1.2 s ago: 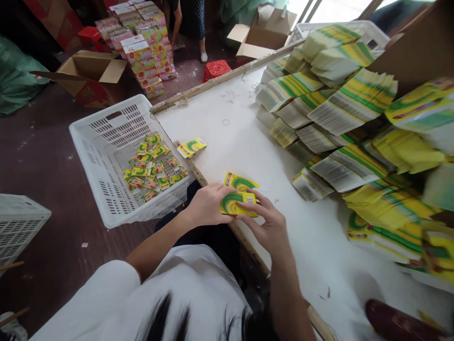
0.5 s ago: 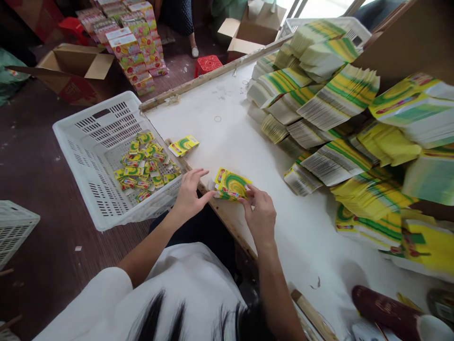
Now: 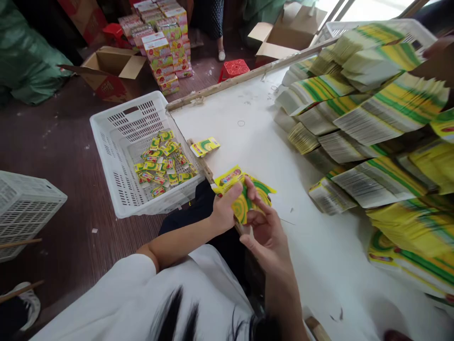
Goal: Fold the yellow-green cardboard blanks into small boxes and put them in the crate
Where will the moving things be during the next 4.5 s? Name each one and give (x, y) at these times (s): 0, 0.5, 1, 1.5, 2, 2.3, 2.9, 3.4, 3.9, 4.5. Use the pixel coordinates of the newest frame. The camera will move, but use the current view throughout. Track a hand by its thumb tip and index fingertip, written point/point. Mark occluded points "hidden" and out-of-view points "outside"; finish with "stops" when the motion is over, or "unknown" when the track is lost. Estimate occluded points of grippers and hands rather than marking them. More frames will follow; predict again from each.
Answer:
yellow-green cardboard box blank: (236, 194) (255, 194) (264, 219) (253, 217) (253, 214) (246, 208) (220, 184) hidden hidden hidden
yellow-green cardboard box blank: (260, 192) (260, 192) (260, 192) (260, 192) (260, 192) (260, 192) (260, 192) (258, 192) (270, 192) (232, 200)
left hand: (242, 186)/(254, 188) (248, 191)/(252, 187) (255, 235)/(266, 205) (255, 226)/(261, 195) (250, 225)/(254, 202) (243, 219)/(249, 198) (219, 194)/(216, 172) unknown
right hand: (240, 231)/(254, 199) (268, 213)/(271, 209) (271, 218)/(303, 196) (251, 222)/(254, 201) (252, 226)/(248, 214) (245, 218)/(249, 202) (253, 212)/(279, 190) (267, 208)/(271, 195) (270, 209)/(283, 199) (235, 227)/(243, 207)

